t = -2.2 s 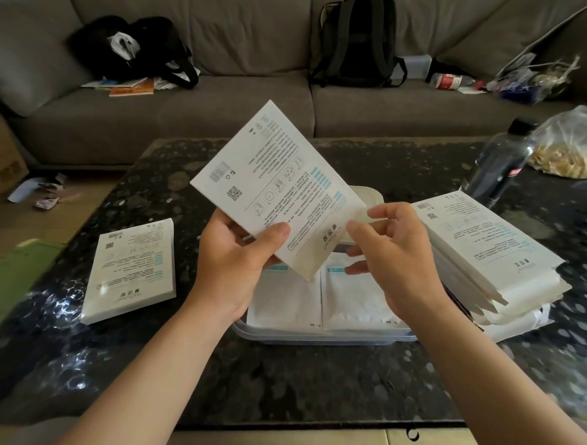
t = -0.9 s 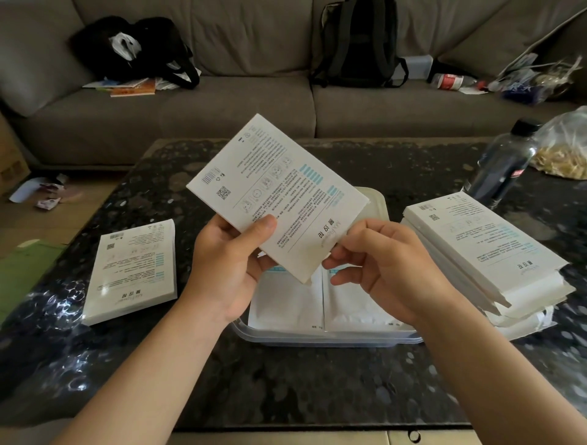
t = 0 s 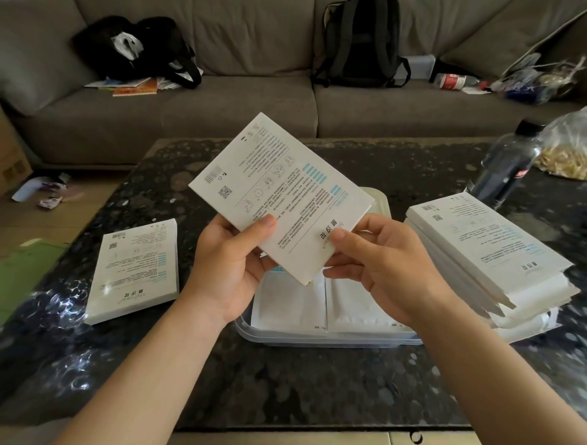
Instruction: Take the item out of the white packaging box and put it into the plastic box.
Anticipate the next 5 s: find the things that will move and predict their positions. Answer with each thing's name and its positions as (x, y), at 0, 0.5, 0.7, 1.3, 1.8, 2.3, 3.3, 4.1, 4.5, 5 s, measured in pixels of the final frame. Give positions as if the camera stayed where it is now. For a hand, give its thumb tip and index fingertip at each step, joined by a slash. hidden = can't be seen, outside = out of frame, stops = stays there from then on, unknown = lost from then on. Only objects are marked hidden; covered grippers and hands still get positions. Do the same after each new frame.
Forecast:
white printed cardboard box: (282, 195) (284, 194) (283, 194) (282, 200) (274, 199) (288, 203) (287, 216) (263, 199) (254, 195) (271, 198)
left hand: (273, 221)/(266, 190) (275, 221)/(267, 189) (272, 219)/(268, 188) (265, 215)/(264, 189) (251, 209)/(255, 190) (262, 212)/(272, 200) (267, 218)/(281, 206) (251, 207)/(253, 188) (247, 206)/(241, 186) (260, 213)/(264, 189)
right hand: (332, 232)/(327, 227) (342, 241)/(325, 219) (341, 240)/(325, 216) (343, 237)/(329, 206) (335, 233)/(335, 214) (325, 226)/(333, 226) (378, 202)/(368, 197) (313, 239)/(305, 217) (292, 262)/(284, 253) (351, 208)/(355, 192)

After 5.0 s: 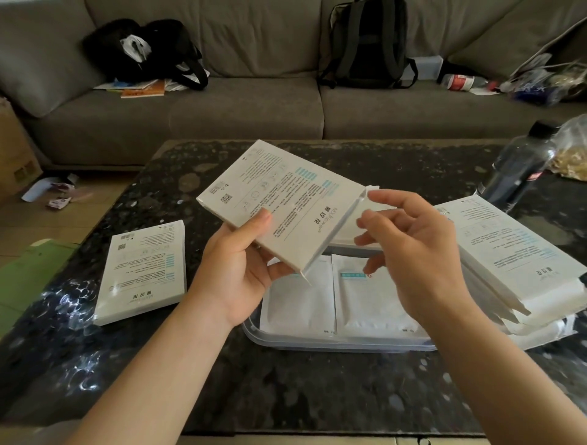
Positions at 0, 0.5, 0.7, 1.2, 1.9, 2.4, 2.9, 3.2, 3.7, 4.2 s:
white printed cardboard box: (281, 201) (293, 195) (289, 196) (307, 193) (302, 212) (291, 217) (242, 224) (230, 228) (231, 226) (220, 229)
white sachet with teal label: hidden hidden hidden hidden (391, 220) (379, 215) (293, 214) (256, 203) (371, 217) (343, 229)
left hand: (270, 216)/(273, 191) (295, 231)/(287, 191) (293, 233)/(284, 190) (283, 226)/(285, 194) (285, 226)/(253, 193) (305, 295)/(276, 152) (312, 295)/(252, 135) (282, 285)/(277, 163) (270, 281)/(264, 191) (263, 270)/(248, 188)
right hand: (362, 211)/(366, 195) (367, 221)/(354, 225) (362, 220)/(341, 212) (387, 207)/(378, 222) (388, 186)/(392, 206) (386, 168)/(392, 189) (292, 180)/(302, 175) (305, 153)/(308, 174) (419, 175)/(417, 143) (393, 215)/(380, 220)

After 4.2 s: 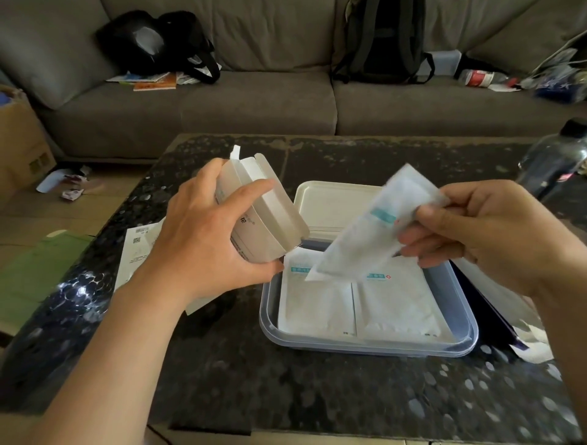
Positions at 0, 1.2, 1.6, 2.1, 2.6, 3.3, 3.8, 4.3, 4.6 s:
white printed cardboard box: (240, 225) (239, 222) (247, 228) (269, 246) (274, 250) (270, 256) (260, 248) (247, 247) (255, 241)
white sachet with teal label: (378, 229) (313, 292) (311, 297) (313, 304) (327, 306) stops
white sachet with teal label: hidden hidden hidden hidden hidden hidden (350, 237) (367, 225) (392, 229)
left hand: (283, 268)/(269, 183) (281, 267)/(268, 176) (289, 279)/(282, 178) (306, 297)/(309, 184) (320, 312)/(310, 158) (340, 315)/(341, 182) (325, 303)/(322, 193) (307, 294)/(309, 214) (300, 289)/(300, 210)
right hand: (422, 215)/(406, 220) (322, 317)/(307, 257) (315, 330)/(296, 265) (314, 329)/(297, 266) (337, 234)/(343, 236) (335, 248)/(342, 248) (363, 218)/(376, 219) (422, 207)/(404, 208) (441, 184)/(433, 192)

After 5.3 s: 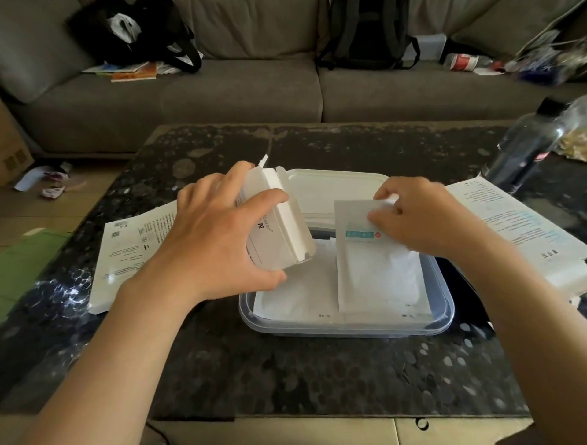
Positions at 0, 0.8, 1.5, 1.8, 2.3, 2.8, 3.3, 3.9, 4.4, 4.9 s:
white printed cardboard box: (248, 229) (251, 232) (254, 234) (253, 236) (254, 244) (242, 235) (216, 226) (213, 223) (208, 222) (208, 219)
white sachet with teal label: (378, 259) (369, 277) (372, 279) (377, 262) stops
white sachet with teal label: hidden hidden hidden hidden hidden (326, 229) (340, 197) (342, 203) (318, 270) (304, 279)
left hand: (285, 279)/(284, 197) (294, 285)/(292, 199) (293, 288)/(295, 202) (304, 295)/(302, 164) (331, 303)/(334, 177) (302, 290)/(305, 189) (272, 270)/(267, 185) (262, 262)/(251, 178) (260, 259)/(247, 172) (262, 259)/(247, 168)
right hand: (370, 211)/(373, 206) (345, 312)/(340, 244) (336, 311)/(339, 244) (342, 220)/(347, 217) (311, 237)/(316, 222) (321, 218)/(336, 224) (370, 178)/(378, 155) (382, 172)/(380, 191) (309, 241)/(317, 215) (290, 302)/(281, 245)

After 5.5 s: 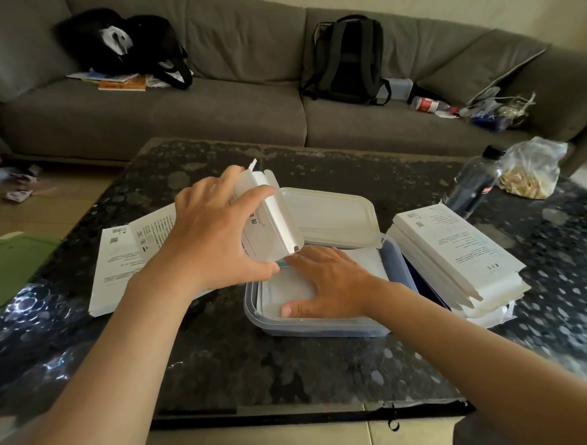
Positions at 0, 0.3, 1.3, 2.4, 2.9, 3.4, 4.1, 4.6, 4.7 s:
white printed cardboard box: (234, 229) (234, 232) (248, 241) (246, 242) (244, 246) (234, 245) stops
white sachet with teal label: hidden hidden hidden hidden hidden (324, 225) (356, 225) (366, 272) (366, 274)
left hand: (280, 271)/(270, 191) (280, 272)/(270, 191) (292, 286)/(289, 205) (305, 296)/(305, 179) (305, 291)/(305, 182) (292, 283)/(285, 189) (284, 276)/(272, 184) (288, 278)/(277, 188) (287, 279)/(278, 187)
right hand: (281, 302)/(278, 247) (304, 299)/(305, 255) (305, 298)/(317, 249) (296, 238)/(308, 231) (298, 233)/(300, 233) (342, 205)/(347, 202) (395, 203)/(384, 202) (358, 235)/(364, 241) (356, 244)/(362, 240)

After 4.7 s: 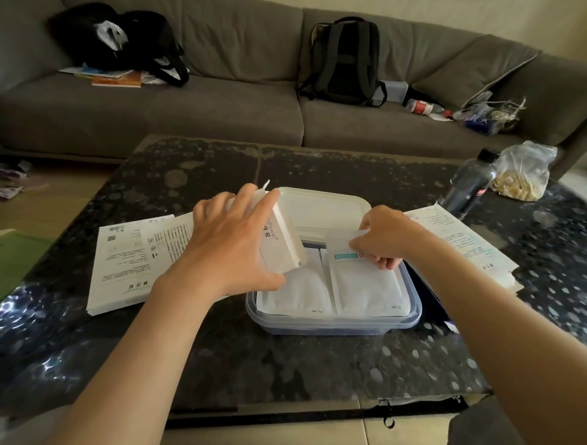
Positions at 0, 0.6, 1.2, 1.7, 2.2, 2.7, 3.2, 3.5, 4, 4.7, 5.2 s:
white printed cardboard box: (238, 246) (243, 247) (244, 246) (248, 243) (243, 240) (225, 233) (215, 231) stops
white sachet with teal label: (366, 273) (356, 282) (358, 283) (358, 288) stops
white sachet with teal label: hidden hidden hidden hidden hidden (313, 219) (337, 217) (343, 225) (322, 271) (308, 278) (289, 280)
left hand: (288, 278)/(279, 187) (296, 281)/(288, 189) (297, 283)/(287, 190) (304, 289)/(294, 173) (308, 290)/(302, 174) (288, 278)/(290, 191) (270, 266)/(263, 190) (268, 263)/(257, 187) stops
right hand: (355, 243)/(360, 240) (319, 278)/(329, 253) (317, 284)/(332, 250) (301, 232)/(312, 231) (280, 236)/(284, 220) (310, 212)/(312, 200) (374, 201)/(354, 202) (367, 199)/(360, 208) (312, 234)/(315, 242) (293, 250)/(306, 213) (267, 302)/(268, 253)

